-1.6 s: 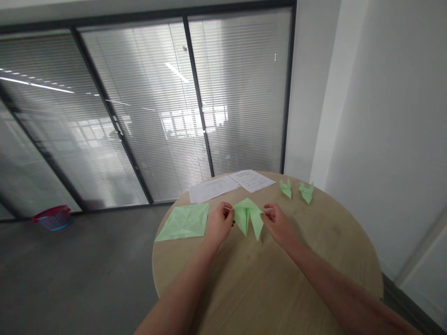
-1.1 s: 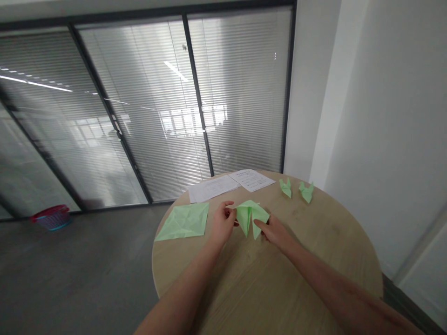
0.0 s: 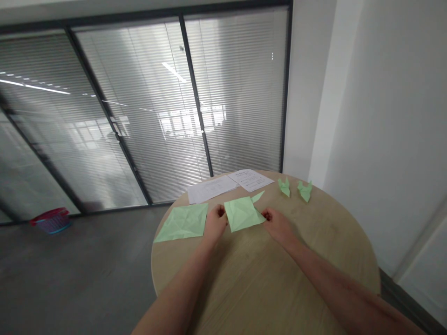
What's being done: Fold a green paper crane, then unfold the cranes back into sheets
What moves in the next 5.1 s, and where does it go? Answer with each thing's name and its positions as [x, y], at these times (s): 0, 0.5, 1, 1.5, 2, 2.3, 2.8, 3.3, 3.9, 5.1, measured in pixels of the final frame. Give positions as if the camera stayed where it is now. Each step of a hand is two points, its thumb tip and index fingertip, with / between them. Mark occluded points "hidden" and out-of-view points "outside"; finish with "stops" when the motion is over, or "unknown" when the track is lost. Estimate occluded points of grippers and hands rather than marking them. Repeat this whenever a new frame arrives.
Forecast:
green origami paper: [244, 212] [243, 213] [247, 211] [252, 220] [246, 229] [246, 238] [247, 240] [252, 238] [250, 226] [257, 215]
left hand: [228, 213]/[229, 213] [228, 211]/[225, 211] [231, 208]/[226, 209] [238, 220]/[236, 217] [231, 207]/[245, 217] [243, 220]/[245, 225] [243, 225]/[242, 225] [244, 223]/[244, 225] [232, 208]/[231, 215] [230, 223]/[241, 203]
right hand: [261, 220]/[261, 220] [260, 220]/[260, 220] [259, 213]/[257, 210] [263, 207]/[260, 213] [257, 215]/[255, 216] [254, 222]/[251, 223] [253, 217]/[248, 218] [253, 219]/[249, 215] [261, 211]/[261, 204] [265, 208]/[265, 199]

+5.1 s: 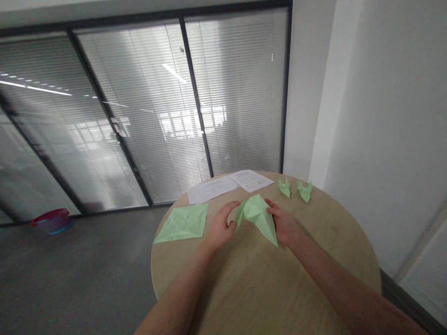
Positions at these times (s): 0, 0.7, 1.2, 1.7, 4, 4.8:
green origami paper: [257, 216] [256, 222] [253, 219] [250, 224] [252, 235] [249, 232]
left hand: [230, 224]/[241, 204] [239, 216]/[241, 211] [237, 212]/[235, 210] [226, 205]/[226, 209] [229, 221]/[226, 209] [239, 226]/[231, 216]
right hand: [265, 209]/[264, 200] [261, 215]/[254, 209] [260, 209]/[254, 210] [258, 214]/[253, 218] unknown

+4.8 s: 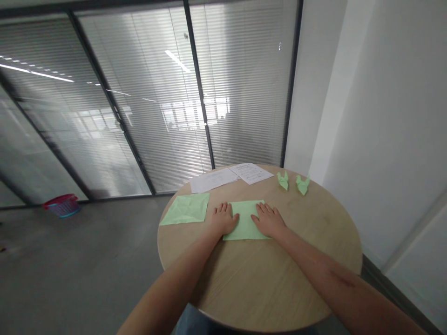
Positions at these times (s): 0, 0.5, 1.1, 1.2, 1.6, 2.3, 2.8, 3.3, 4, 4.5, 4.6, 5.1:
green origami paper: [247, 220] [248, 220] [249, 221] [250, 221] [249, 220] [247, 220] [248, 221] [248, 221] [249, 221] [246, 215] [234, 210] [187, 207]
left hand: [238, 214]/[230, 205] [235, 212]/[226, 204] [244, 218]/[240, 208] [246, 219]/[240, 209] [238, 216]/[229, 207] [222, 216]/[219, 218] [222, 215]/[221, 217] [225, 215]/[224, 218] [228, 218]/[227, 216] [224, 209]/[223, 197] [212, 203]/[210, 191] [173, 200]/[172, 192]
right hand: [252, 216]/[256, 205] [260, 213]/[264, 204] [253, 215]/[253, 204] [252, 217]/[253, 206] [261, 210]/[263, 201] [264, 211]/[267, 209] [265, 212]/[268, 210] [266, 210]/[268, 211] [261, 212]/[264, 209] [265, 207]/[265, 201] [267, 205]/[266, 198] [265, 207]/[262, 202]

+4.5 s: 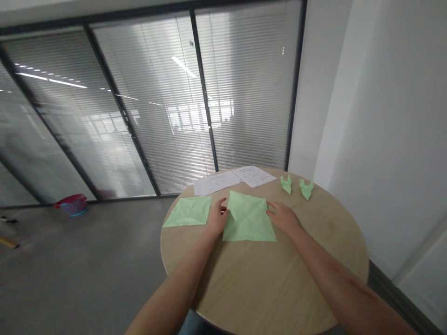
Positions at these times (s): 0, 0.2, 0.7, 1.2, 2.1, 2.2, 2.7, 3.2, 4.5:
green origami paper: [249, 219] [236, 213] [190, 209] [190, 211] [196, 211] [197, 210] [188, 212] stops
green paper crane: [286, 185] [286, 185] [286, 185] [286, 185] [286, 185] [286, 185] [286, 185] [286, 185] [257, 192]
left hand: [226, 212]/[225, 199] [215, 206]/[213, 193] [177, 203]/[176, 194] [177, 204]/[177, 199] [194, 207]/[190, 202] [193, 204]/[191, 200] [241, 210]/[238, 204] [238, 215]/[238, 211] [234, 209]/[236, 201]
right hand: [268, 211]/[268, 205] [270, 209]/[269, 202] [268, 211]/[264, 206] [266, 213]/[264, 209] [266, 216]/[264, 209] [266, 214]/[265, 206] [263, 211]/[264, 203] [270, 196]/[271, 196] [262, 202]/[258, 197]

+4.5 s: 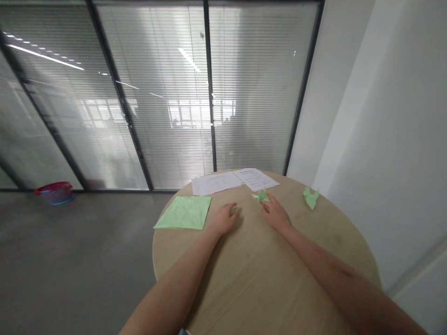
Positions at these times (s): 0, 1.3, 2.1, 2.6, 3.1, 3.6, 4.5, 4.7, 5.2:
green paper crane: [261, 196] [243, 216] [249, 221] [249, 227] [252, 220] [252, 208] [252, 213] [250, 212] [244, 211]
left hand: [236, 213]/[238, 204] [240, 205]/[241, 208] [244, 201]/[246, 204] [250, 208]/[248, 212] [251, 211]/[248, 213] [244, 201]/[239, 205] [253, 214]/[244, 210] [249, 210]/[243, 213] [241, 204]/[239, 209]
right hand: [265, 207]/[261, 202] [247, 232]/[240, 228] [245, 216]/[243, 216] [250, 219]/[249, 222] [255, 216]/[254, 217] [263, 209]/[262, 210] [254, 219]/[255, 219] stops

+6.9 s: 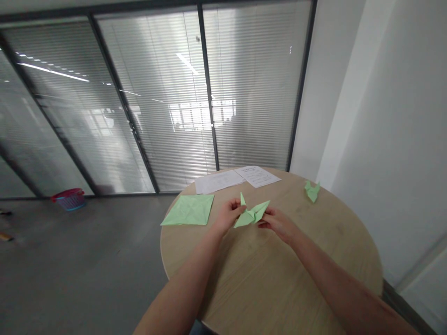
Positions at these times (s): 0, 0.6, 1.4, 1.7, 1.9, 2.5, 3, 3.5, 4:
green paper crane: [251, 215] [257, 207] [256, 211] [252, 209] [255, 207] [253, 212] [248, 206] [246, 206] [249, 211]
left hand: [248, 208]/[245, 209] [242, 206]/[236, 205] [252, 213]/[251, 219] [251, 210]/[247, 218] [251, 212]/[252, 217] [251, 211]/[255, 208] [246, 203]/[245, 204] stops
right hand: [255, 216]/[251, 214] [259, 210]/[257, 209] [260, 206]/[259, 207] [264, 203]/[264, 202] [260, 206]/[261, 205] [257, 212]/[256, 213] [260, 207]/[261, 208] [253, 213]/[255, 212] [252, 215]/[255, 219]

